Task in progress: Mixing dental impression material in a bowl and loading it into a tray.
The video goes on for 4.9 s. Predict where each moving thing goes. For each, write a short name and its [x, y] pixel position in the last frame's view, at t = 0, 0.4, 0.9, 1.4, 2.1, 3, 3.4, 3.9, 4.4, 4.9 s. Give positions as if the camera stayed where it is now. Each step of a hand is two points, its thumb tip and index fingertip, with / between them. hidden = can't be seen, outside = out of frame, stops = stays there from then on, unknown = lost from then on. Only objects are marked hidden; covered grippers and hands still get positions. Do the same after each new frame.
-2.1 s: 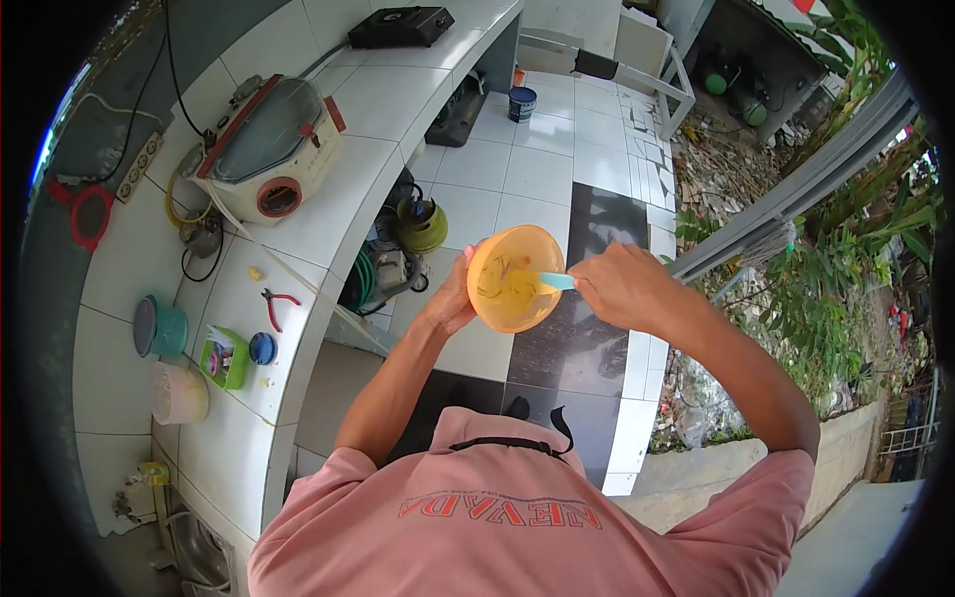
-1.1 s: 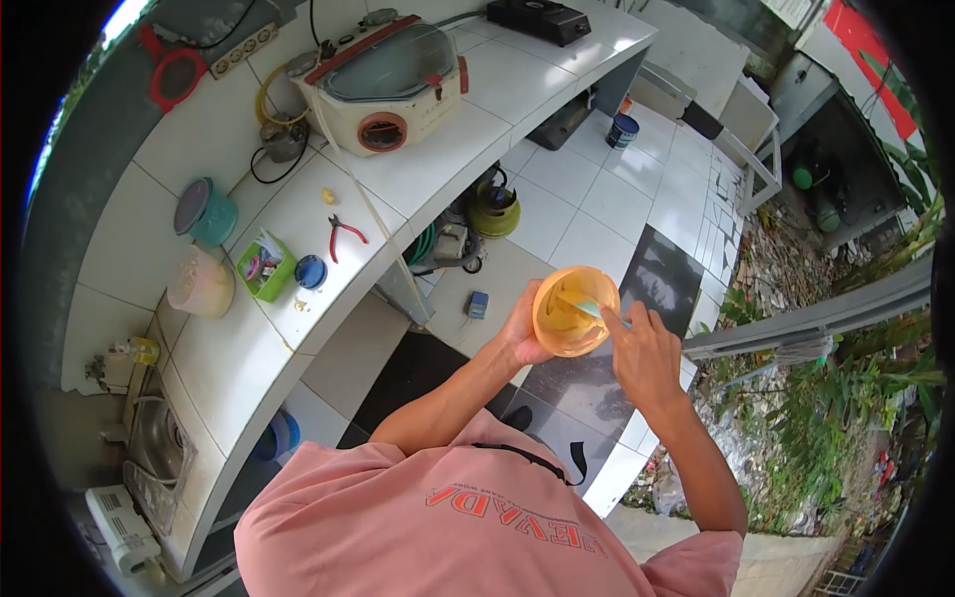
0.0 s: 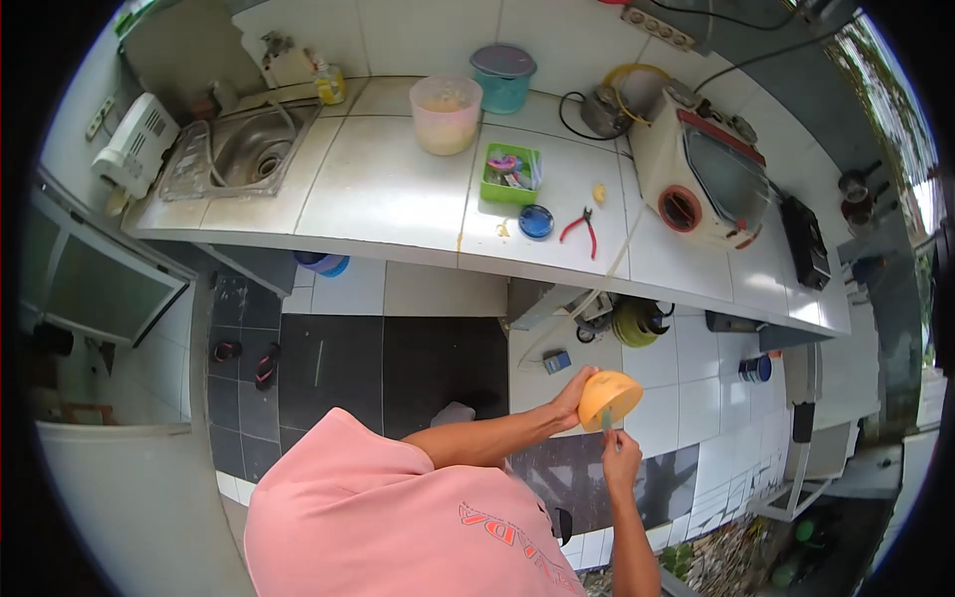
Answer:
orange mixing bowl: [609, 400] [553, 390] [462, 359] [412, 359] [410, 352] [389, 362] [381, 355] [392, 355] [383, 359] [354, 326]
light blue spatula: [607, 422] [570, 404] [476, 384] [446, 360] [435, 374] [405, 351] [381, 394] [404, 367] [409, 356] [358, 317]
left hand: [597, 366]/[610, 374] [523, 365]/[545, 366] [424, 344]/[454, 334] [378, 336]/[403, 329] [375, 344]/[396, 338] [349, 338]/[379, 332] [343, 330]/[372, 323] [350, 334]/[392, 333] [334, 327]/[390, 326] [319, 307]/[350, 295]
right hand: [611, 428]/[606, 441] [576, 407]/[581, 411] [486, 383]/[500, 398] [455, 360]/[469, 371] [439, 376]/[454, 392] [421, 361]/[433, 363] [393, 393]/[383, 413] [430, 375]/[429, 365] [434, 358]/[446, 359] [387, 344]/[373, 325]

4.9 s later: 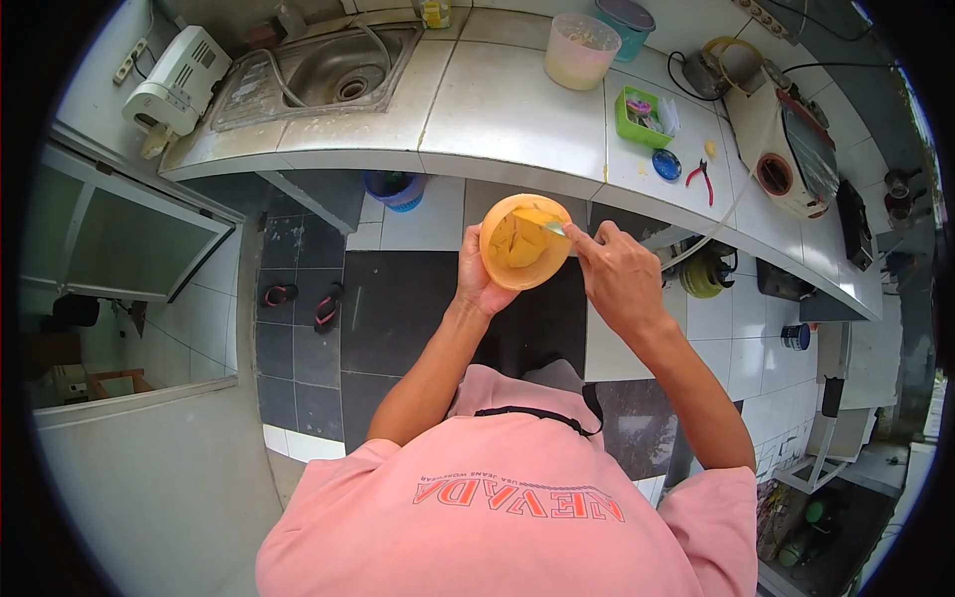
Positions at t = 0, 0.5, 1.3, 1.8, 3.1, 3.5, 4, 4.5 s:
orange mixing bowl: [525, 242] [537, 183] [557, 128] [550, 112] [509, 114] [494, 135] [521, 152] [522, 156]
light blue spatula: [555, 228] [539, 222] [583, 141] [558, 138] [533, 144] [518, 166] [532, 150] [535, 154]
purple dental impression tray: [639, 107] [639, 107] [639, 107] [639, 107] [612, 130] [576, 131] stops
left hand: [485, 218]/[521, 208] [504, 161]/[535, 156] [528, 112]/[546, 110] [522, 95]/[553, 89] [485, 96]/[510, 97] [470, 115]/[496, 119] [494, 130]/[517, 134] [496, 136]/[519, 139]
right hand: [587, 257]/[572, 237] [563, 233]/[555, 248] [596, 139]/[600, 153] [570, 139]/[574, 158] [622, 158]/[617, 165] [585, 177]/[582, 190] [550, 163]/[552, 159] [561, 169]/[557, 156]

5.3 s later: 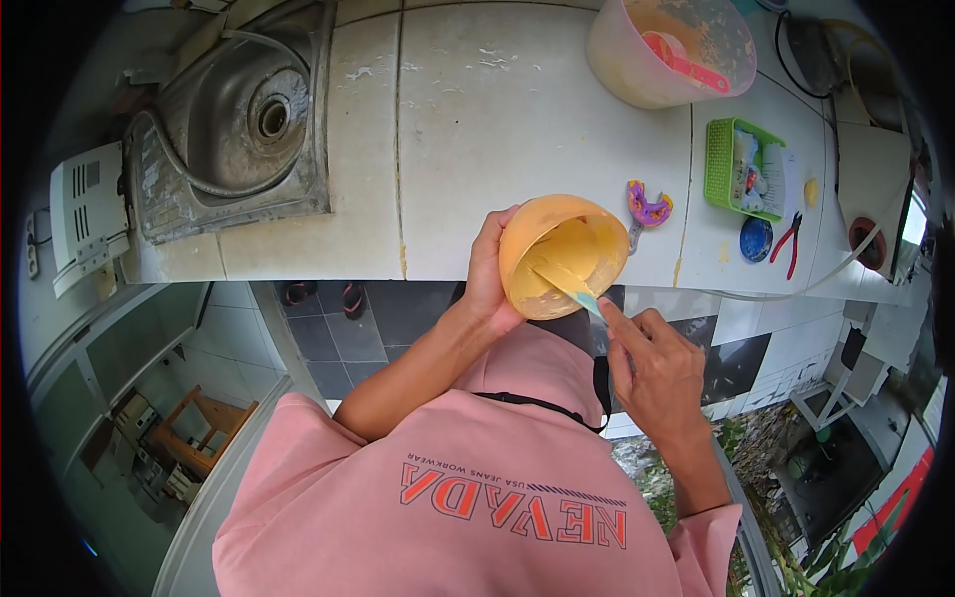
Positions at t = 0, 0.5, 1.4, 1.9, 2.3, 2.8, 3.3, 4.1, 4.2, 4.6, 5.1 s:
orange mixing bowl: [563, 257] [569, 242] [643, 258] [648, 257] [650, 269] [557, 254] [558, 239] [597, 291] [569, 296] [537, 312] [533, 315]
light blue spatula: [583, 298] [622, 311] [661, 322] [655, 327] [653, 327] [622, 342] [624, 343] [650, 338] [670, 310] [705, 243] [690, 227]
left hand: [513, 208]/[556, 208] [507, 199]/[549, 187] [574, 194]/[617, 188] [578, 191]/[618, 186] [581, 196]/[622, 195] [482, 223]/[513, 200] [475, 226]/[509, 186] [502, 266]/[530, 242] [480, 282]/[515, 255] [476, 302]/[510, 266] [480, 307]/[510, 273]
right hand: [620, 341]/[609, 306] [635, 336]/[624, 309] [688, 343]/[680, 310] [679, 346]/[670, 318] [676, 352]/[671, 321] [633, 358]/[611, 339] [631, 357]/[628, 331] [673, 333]/[654, 328] [689, 317]/[673, 309] [718, 267]/[713, 246] [707, 248]/[704, 226]

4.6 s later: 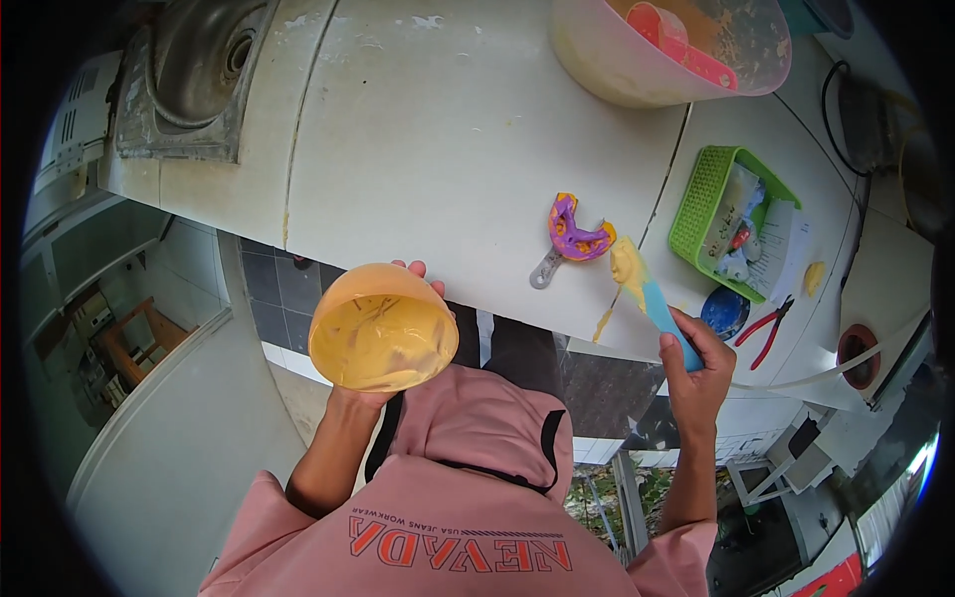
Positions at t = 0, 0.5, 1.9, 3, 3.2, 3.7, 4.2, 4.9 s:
orange mixing bowl: [384, 328] [380, 330] [371, 336] [400, 288] [397, 217] [387, 200] stops
light blue spatula: [652, 301] [636, 276] [623, 269] [448, 359] [433, 300] [422, 278] stops
purple dental impression tray: [575, 239] [575, 239] [575, 239] [575, 239] [575, 239] [546, 295] [535, 299] [527, 298]
left hand: [341, 293]/[395, 262] [346, 299]/[395, 269] [347, 311]/[394, 278] [380, 250]/[454, 234] [396, 198]/[463, 195] [372, 258]/[414, 272] [306, 213]/[346, 196] [295, 220]/[350, 207]
right hand: [663, 335]/[665, 307] [655, 307]/[659, 279] [650, 307]/[650, 273] [577, 336]/[592, 328] [558, 269]/[583, 276] [534, 306]/[551, 315] [534, 305]/[517, 297] [529, 304]/[512, 298]

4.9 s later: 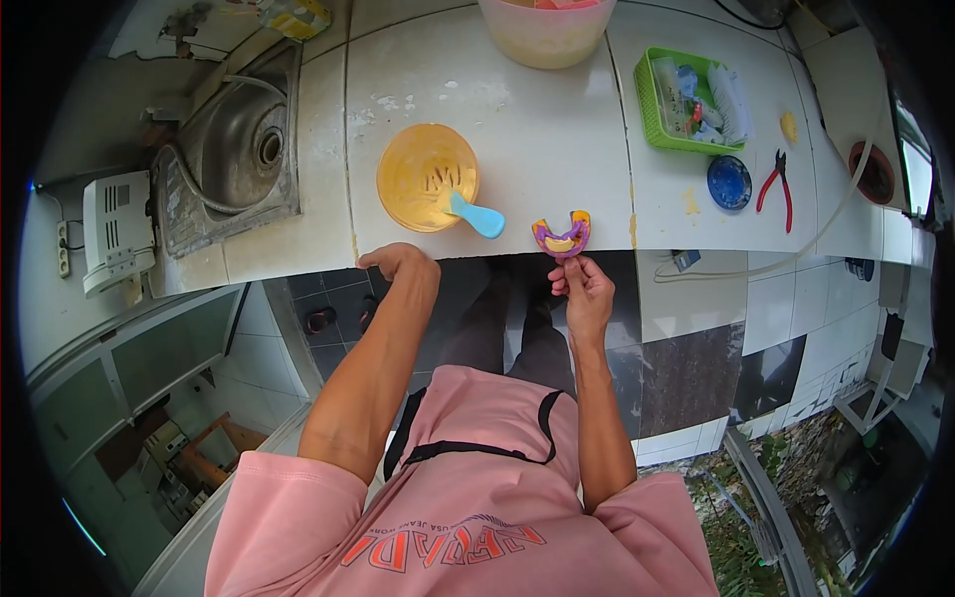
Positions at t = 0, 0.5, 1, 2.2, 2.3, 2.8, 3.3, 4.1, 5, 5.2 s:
purple dental impression tray: [563, 239] [553, 236] [539, 239] [534, 242] [533, 241] [525, 243] [525, 248] [514, 252] [528, 259] [527, 247]
right hand: [571, 255]/[557, 260] [561, 257]/[545, 264] [550, 265]/[535, 276] [550, 265]/[536, 275] [551, 265]/[538, 274] [545, 270]/[531, 280] [545, 271]/[531, 282] [538, 275]/[527, 285] [552, 279]/[538, 288] [550, 270]/[536, 279]

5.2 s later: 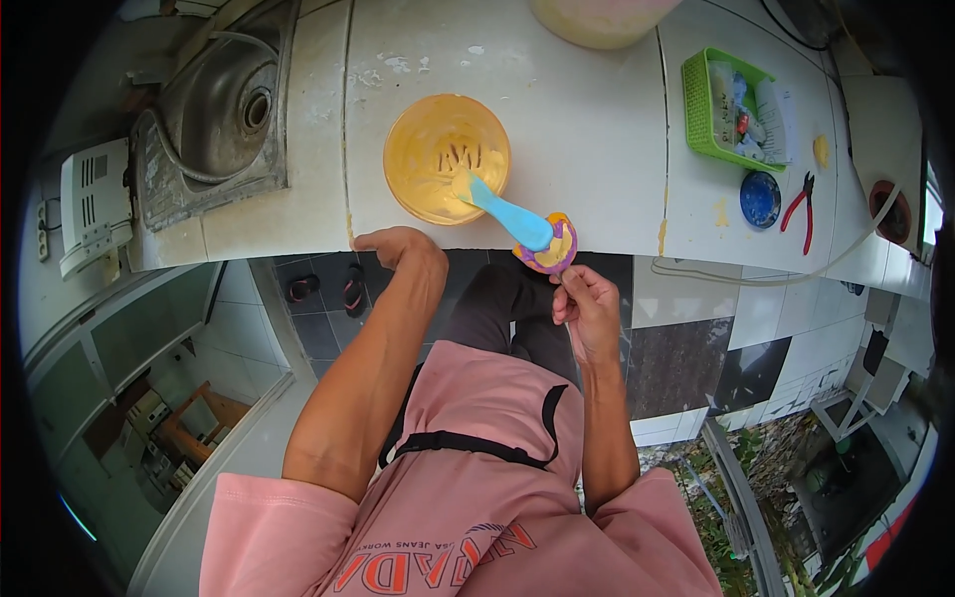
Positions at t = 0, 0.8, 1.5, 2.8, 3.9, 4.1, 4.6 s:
purple dental impression tray: [552, 249] [560, 247] [560, 239] [595, 249] stops
right hand: [567, 271]/[551, 278] [572, 269]/[557, 274] [567, 265]/[551, 271] [605, 270]/[602, 269] [590, 269]/[578, 271] [591, 267]/[579, 271] [599, 272]/[588, 277]

